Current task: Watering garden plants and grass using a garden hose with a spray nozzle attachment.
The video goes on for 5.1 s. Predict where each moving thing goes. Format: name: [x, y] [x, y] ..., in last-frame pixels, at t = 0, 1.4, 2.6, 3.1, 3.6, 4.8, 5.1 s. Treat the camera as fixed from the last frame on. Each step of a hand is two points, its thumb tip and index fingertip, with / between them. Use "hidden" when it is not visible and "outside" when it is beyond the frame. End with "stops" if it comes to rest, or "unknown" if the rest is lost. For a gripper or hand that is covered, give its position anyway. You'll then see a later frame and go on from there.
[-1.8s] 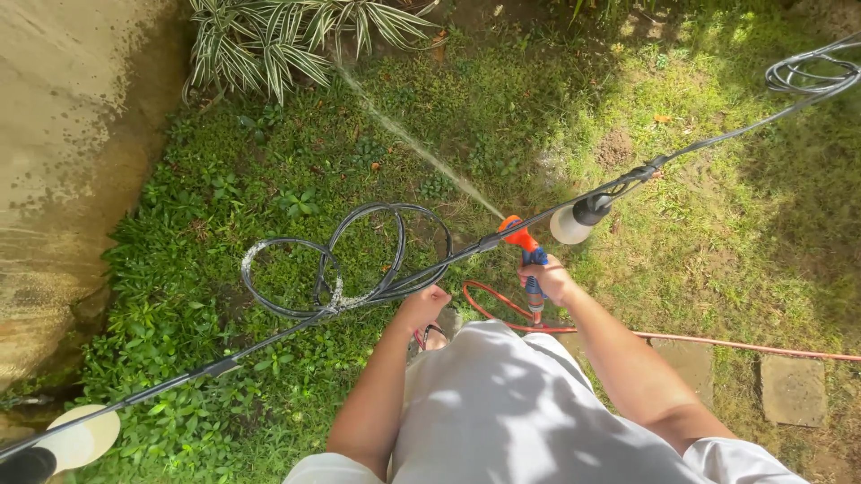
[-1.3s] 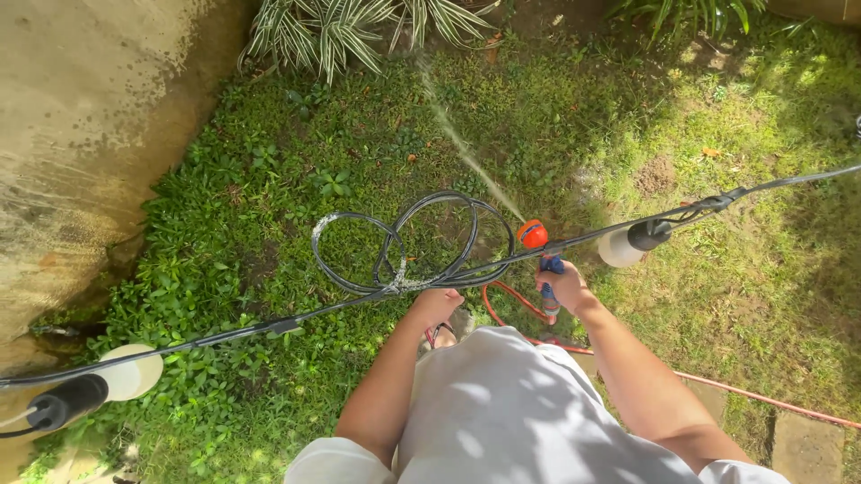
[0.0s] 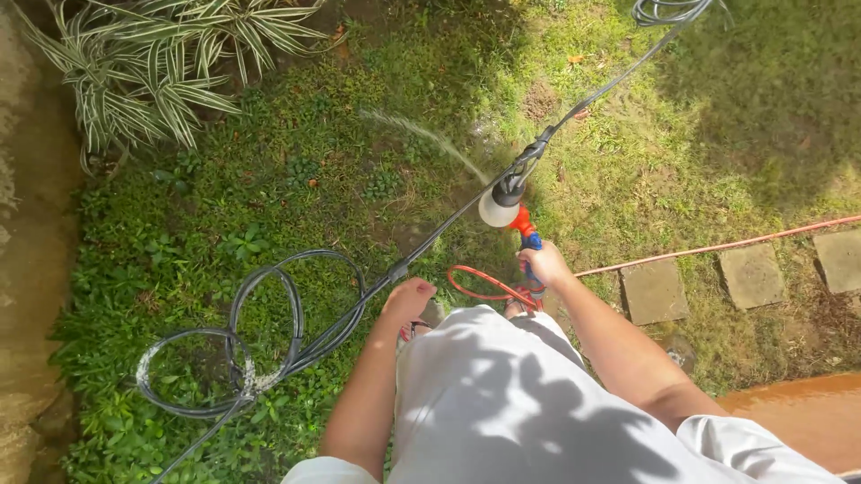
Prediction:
orange garden hose with orange and blue spray nozzle: [529, 237] [523, 262] [563, 212] [515, 227] [503, 211] [584, 180] [598, 178]
left hand: [434, 289]/[430, 290] [454, 334]/[456, 348] [444, 288]/[445, 292] [414, 289]/[416, 290] [410, 268]/[409, 272] [519, 282]/[517, 259] [527, 285]/[516, 273]
right hand: [518, 256]/[520, 260] [529, 272]/[535, 274] [557, 225]/[561, 231] [508, 240]/[510, 244] [496, 234]/[501, 237] [561, 188]/[557, 190] [574, 185]/[568, 186]

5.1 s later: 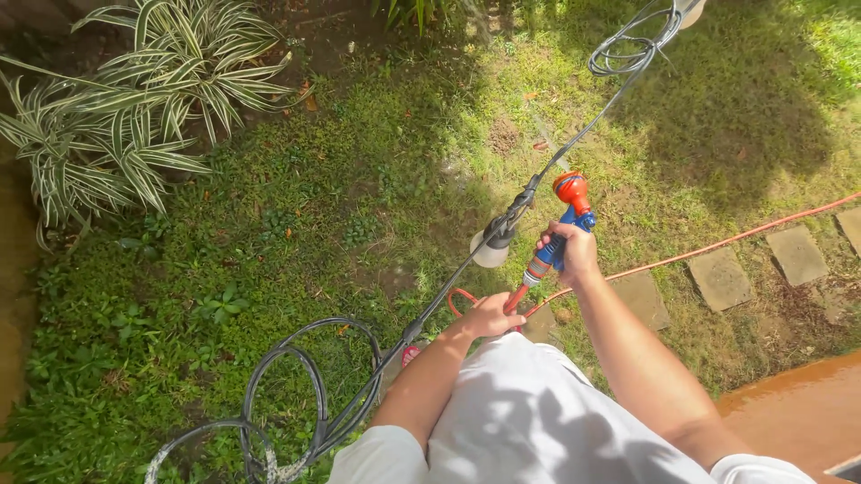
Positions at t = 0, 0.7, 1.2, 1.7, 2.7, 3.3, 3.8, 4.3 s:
orange garden hose with orange and blue spray nozzle: [576, 214] [649, 221] [721, 249] [732, 277] [691, 264] [675, 246] [684, 243] [673, 235]
left hand: [523, 322]/[511, 310] [515, 315]/[503, 313] [543, 320]/[537, 319] [556, 345]/[549, 345] [542, 360]/[540, 355] [539, 353]/[538, 350] [542, 346]/[537, 344] [537, 346]/[531, 343]
right hand: [556, 222]/[550, 224] [632, 217]/[627, 222] [701, 241]/[691, 245] [714, 268]/[705, 273] [674, 268]/[673, 271] [659, 255]/[658, 256] [668, 246]/[664, 248] [657, 244]/[652, 245]

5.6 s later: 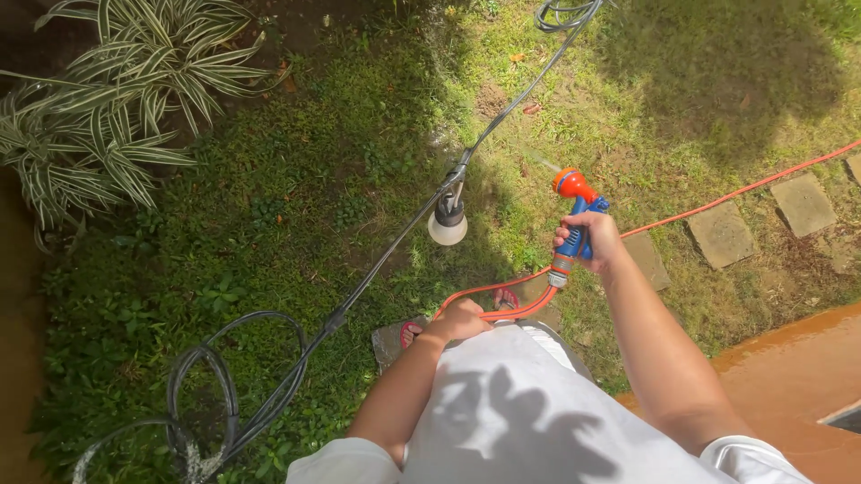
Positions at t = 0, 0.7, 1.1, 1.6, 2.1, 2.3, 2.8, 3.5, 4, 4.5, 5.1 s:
orange garden hose with orange and blue spray nozzle: [581, 204] [529, 156] [495, 191] [421, 344] [413, 423] outside outside outside outside outside outside
left hand: [492, 329]/[482, 322] [481, 306]/[470, 313] [516, 326]/[511, 325] [523, 367]/[515, 378] [465, 412]/[468, 418] [450, 477]/[459, 474] outside [545, 467]/[541, 451] [591, 418]/[585, 406] [576, 405]/[568, 401] [555, 398]/[548, 393]
right hand: [573, 215]/[572, 219] [519, 169]/[515, 172] [495, 205]/[499, 207] [454, 368]/[451, 366] [444, 450]/[442, 441] outside outside outside outside outside outside

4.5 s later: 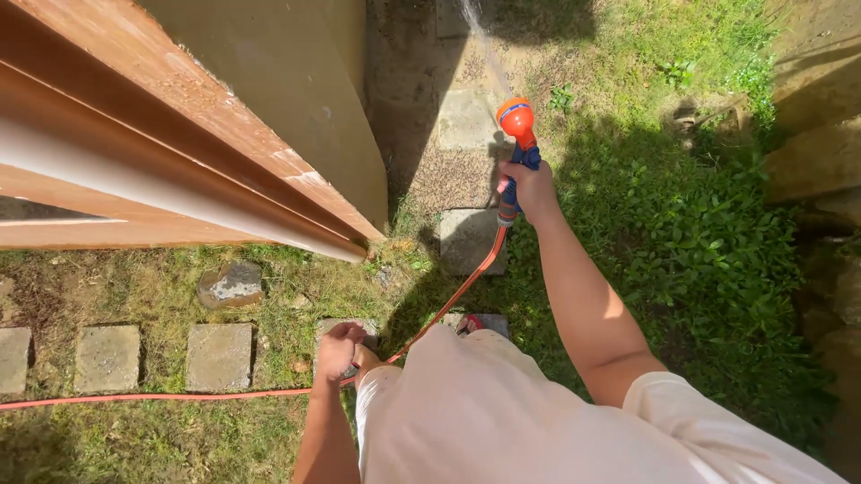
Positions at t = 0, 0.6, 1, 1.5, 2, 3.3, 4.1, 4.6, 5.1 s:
orange garden hose with orange and blue spray nozzle: [523, 148] [503, 210] [479, 265] [367, 305] [338, 326] [556, 298] [576, 290] [597, 295] [609, 305]
left hand: [357, 325]/[361, 325] [377, 347]/[380, 345] [379, 345]/[378, 350] [359, 368]/[359, 367] [356, 372]/[361, 372] [391, 327]/[393, 333] [408, 320]/[408, 326] [410, 311]/[413, 316] [434, 276]/[434, 279]
right hand: [505, 163]/[502, 166] [494, 229]/[494, 231] [480, 283]/[490, 284] [379, 324]/[393, 321] [348, 349]/[362, 338] [543, 311]/[552, 326] [564, 302]/[569, 317] [582, 307]/[586, 322] [591, 319]/[593, 335]

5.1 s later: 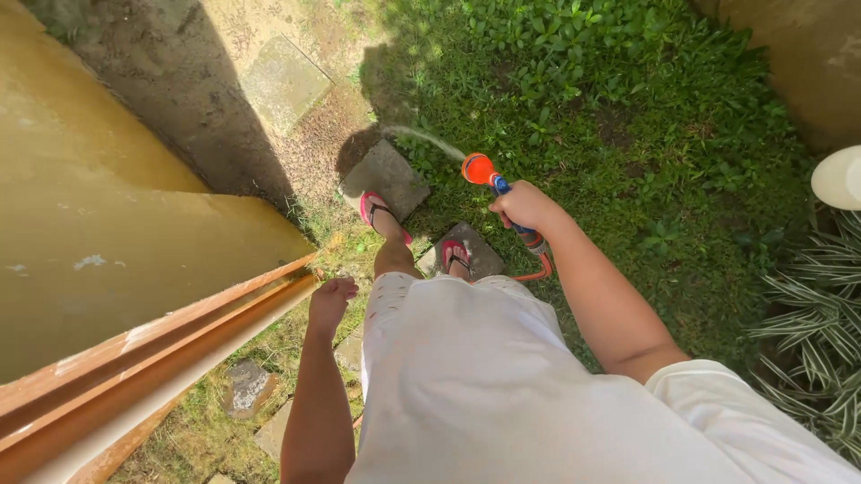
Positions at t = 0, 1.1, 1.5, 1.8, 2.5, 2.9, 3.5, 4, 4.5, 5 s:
orange garden hose with orange and blue spray nozzle: [496, 184] [474, 149] [465, 142] [461, 118] [510, 135] [557, 110] [579, 108] [515, 151] [565, 110] [528, 131]
left hand: [348, 281]/[353, 280] [393, 226]/[393, 233] [385, 243]/[388, 243] [382, 249]/[388, 250] [378, 254]/[382, 255] [376, 249]/[381, 252] [372, 246]/[378, 245] [373, 244]/[378, 246] [374, 251]/[377, 255] [372, 252]/[377, 251]
right hand: [492, 208]/[505, 220] [468, 174]/[480, 186] [460, 169]/[473, 180] [453, 148]/[462, 162] [500, 159]/[506, 168] [535, 128]/[537, 138] [555, 126]/[555, 130] [503, 173]/[507, 177] [543, 128]/[544, 130] [512, 152]/[514, 156]

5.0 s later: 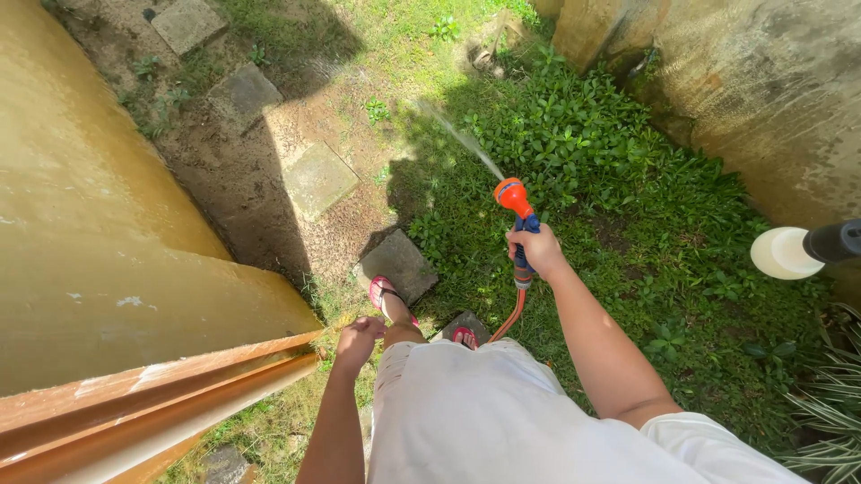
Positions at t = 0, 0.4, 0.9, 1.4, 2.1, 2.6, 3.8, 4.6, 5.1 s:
orange garden hose with orange and blue spray nozzle: [523, 218] [557, 200] [510, 216] [532, 206] [537, 187] [540, 176] [522, 168] [407, 285] [431, 357]
left hand: [379, 321]/[384, 322] [383, 323]/[386, 324] [379, 324]/[382, 328] [381, 320]/[386, 322] [370, 324]/[379, 325] [370, 323]/[377, 323] [365, 337]/[368, 339] [396, 320]/[395, 335] [429, 351]/[404, 380]
right hand: [509, 235]/[512, 239] [540, 215]/[538, 216] [496, 236]/[498, 241] [514, 224]/[517, 225] [520, 205]/[519, 205] [522, 194]/[520, 193] [504, 186]/[504, 186] [438, 276]/[436, 263] [526, 397]/[540, 409]

